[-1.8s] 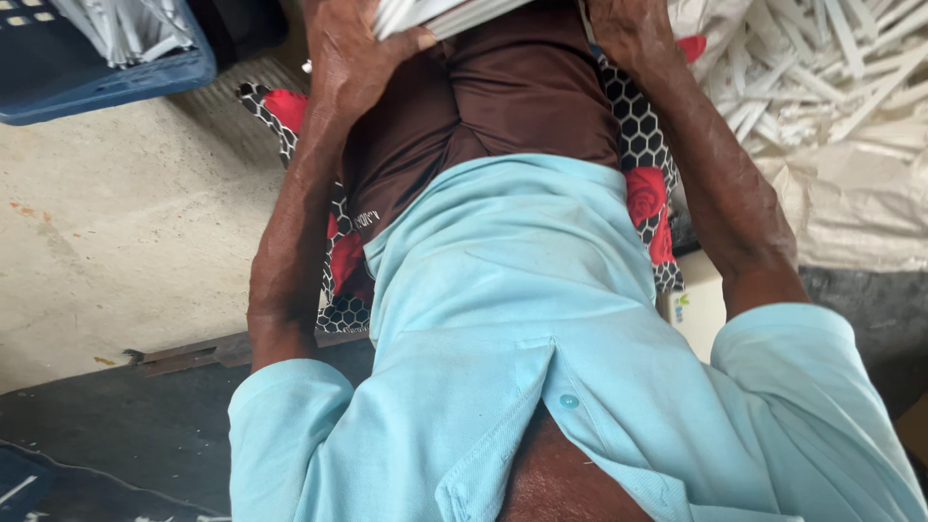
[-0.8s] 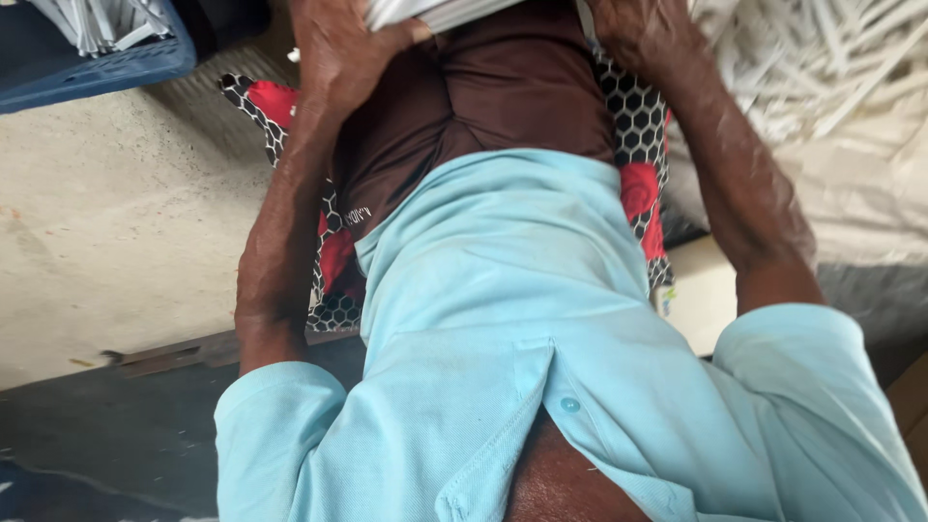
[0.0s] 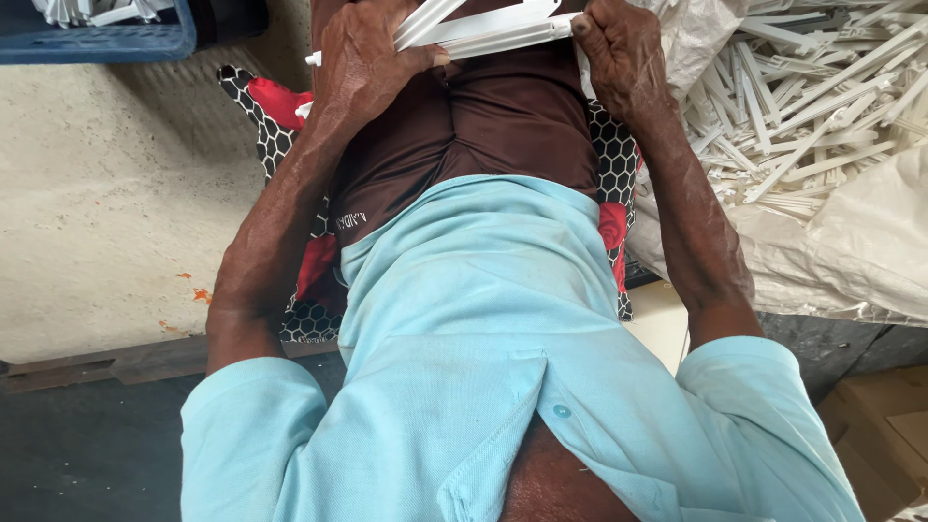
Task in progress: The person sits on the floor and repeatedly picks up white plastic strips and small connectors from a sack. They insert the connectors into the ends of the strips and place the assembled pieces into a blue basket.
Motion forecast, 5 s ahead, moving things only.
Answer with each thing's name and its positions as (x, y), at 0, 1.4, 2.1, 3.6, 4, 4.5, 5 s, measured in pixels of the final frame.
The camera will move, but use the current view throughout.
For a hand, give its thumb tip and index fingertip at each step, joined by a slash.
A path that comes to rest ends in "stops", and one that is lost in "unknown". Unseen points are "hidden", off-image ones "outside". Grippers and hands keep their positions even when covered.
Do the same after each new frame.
bundle of white plastic strips: (457, 33) (184, 88) (441, 36) (434, 41) stops
handful of small white connectors: (566, 22) (641, 36) (609, 38) (597, 43) (581, 42) (561, 36) (564, 40)
left hand: (444, 58)/(425, 11) outside (428, 57)/(410, 42) (439, 62)/(419, 44) stops
right hand: (578, 20)/(595, 46) (653, 20)/(656, 10) (618, 22)/(612, 1) (574, 31)/(580, 36) (603, 18)/(576, 41) (579, 28)/(575, 59) (583, 42)/(580, 56)

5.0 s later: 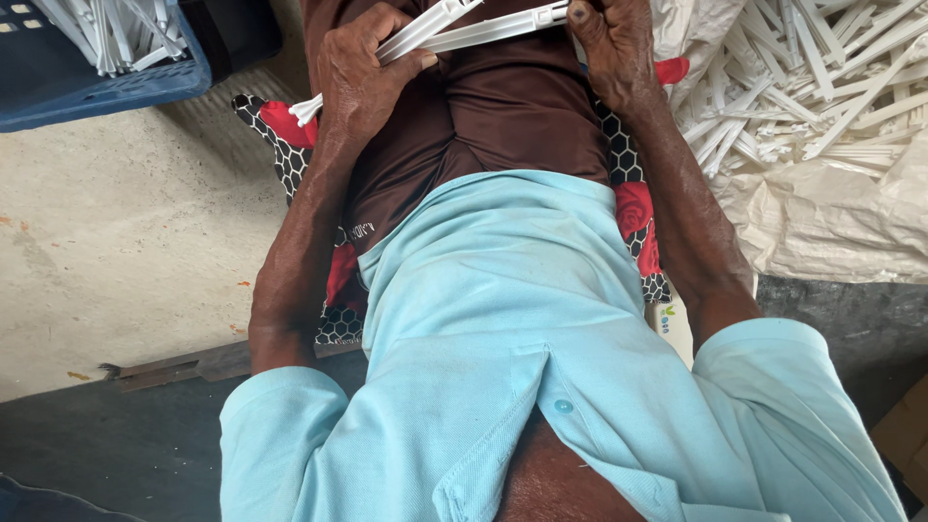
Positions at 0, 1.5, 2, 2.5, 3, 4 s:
handful of small white connectors: (561, 12) (571, 11) stops
left hand: (436, 55)/(416, 40) (440, 57)/(422, 37) (448, 55)/(427, 34) (453, 53)/(423, 21) (452, 54)/(419, 26) (452, 54)/(417, 31)
right hand: (580, 11)/(582, 25) (588, 7)/(594, 25) (597, 3)/(603, 15) outside/(609, 14) outside/(609, 20) (592, 8)/(602, 13)

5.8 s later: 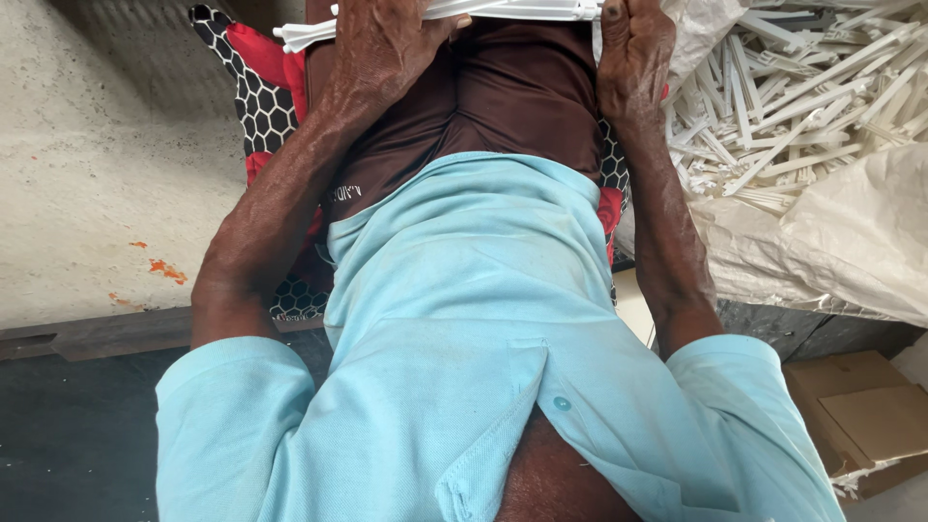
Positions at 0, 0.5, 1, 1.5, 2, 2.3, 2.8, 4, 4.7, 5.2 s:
bundle of white plastic strips: (442, 9) outside outside (476, 13) outside outside outside stops
handful of small white connectors: hidden (660, 35) (644, 15) (636, 21) outside outside (567, 3) (569, 6) (580, 2) (584, 1)
right hand: (615, 4)/(616, 29) outside/(670, 7) (651, 11)/outside (668, 4)/outside outside outside outside/(582, 17) outside/(583, 25) outside/(588, 12) outside/(588, 12)

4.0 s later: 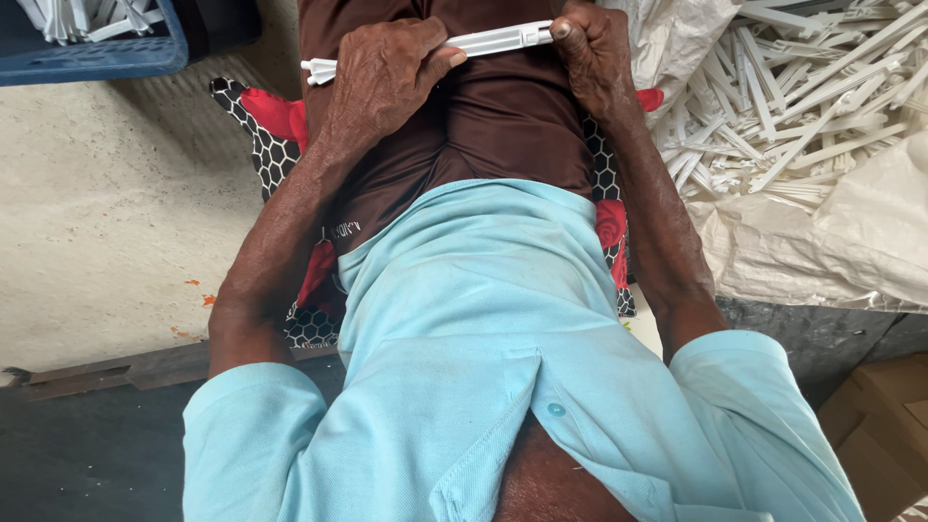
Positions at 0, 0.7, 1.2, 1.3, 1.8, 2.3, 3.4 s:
left hand: (466, 56)/(424, 63) (469, 52)/(429, 56) (467, 53)/(435, 49) (466, 54)/(434, 50) (467, 56)/(441, 46) stops
right hand: (559, 21)/(565, 48) (573, 21)/(567, 35) (576, 16)/(567, 35) (573, 31)/(568, 39) (572, 25)/(568, 42) (575, 25)/(575, 44) (576, 32)/(582, 43)

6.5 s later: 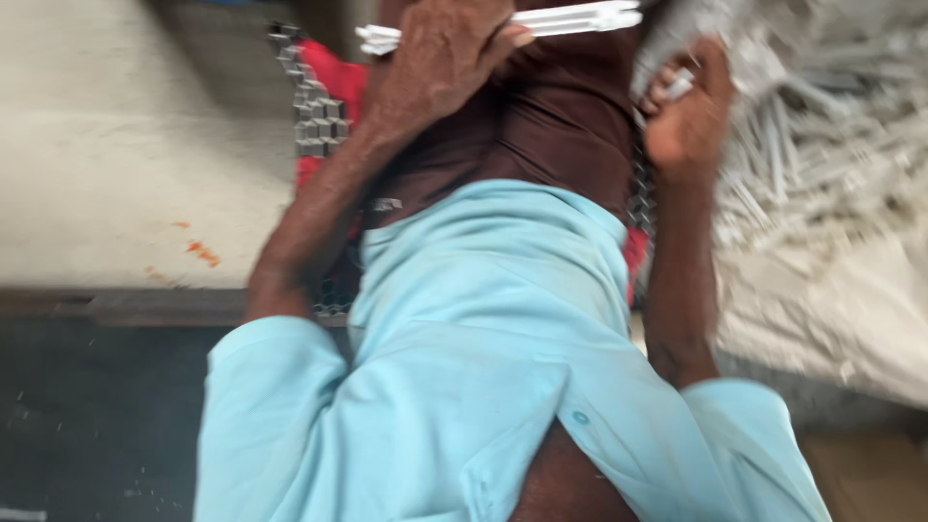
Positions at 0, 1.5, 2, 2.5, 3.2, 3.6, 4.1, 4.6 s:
bundle of white plastic strips: hidden hidden (786, 105) outside outside (485, 30) (492, 17) (485, 16)
handful of small white connectors: hidden hidden hidden hidden hidden (712, 29) (668, 51) (650, 41)
left hand: (526, 51)/(510, 14) outside outside outside outside (486, 62)/(467, 31) (475, 66)/(474, 25) (490, 34)/(478, 28)

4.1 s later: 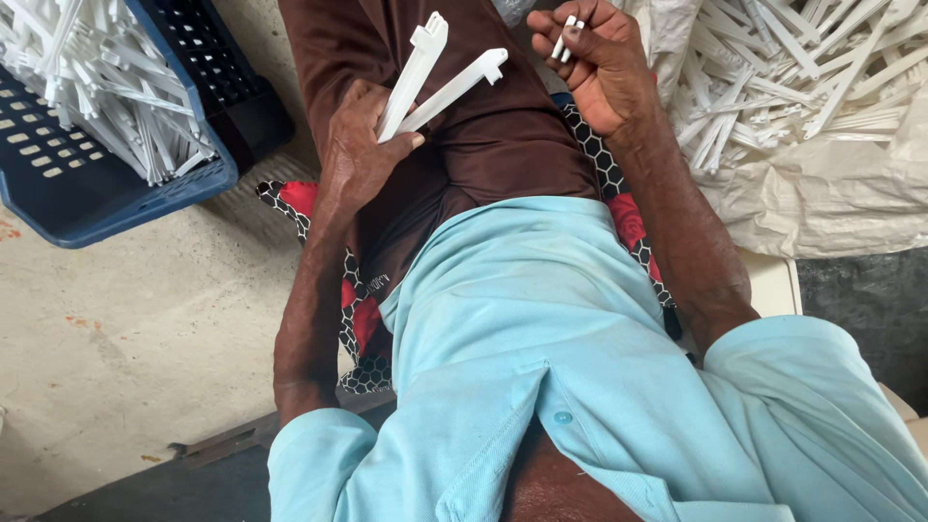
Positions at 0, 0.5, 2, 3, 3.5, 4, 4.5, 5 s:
bundle of white plastic strips: (413, 99) (410, 100) (429, 94) (436, 94) (436, 95) (435, 96) (438, 94) (444, 94)
handful of small white connectors: (567, 39) (547, 41) (523, 57) (534, 52) stops
left hand: (419, 139)/(404, 111) (419, 110)/(411, 109) (430, 107)/(418, 106) (433, 108)/(421, 105) (435, 107)/(419, 103) (436, 106)/(421, 102) stops
right hand: (567, 26)/(565, 16) (565, 36)/(563, 33) (539, 45)/(543, 64) (547, 30)/(552, 61) (541, 31)/(548, 57) (548, 36)/(551, 53) (547, 48)/(556, 60) (548, 48)/(557, 56)

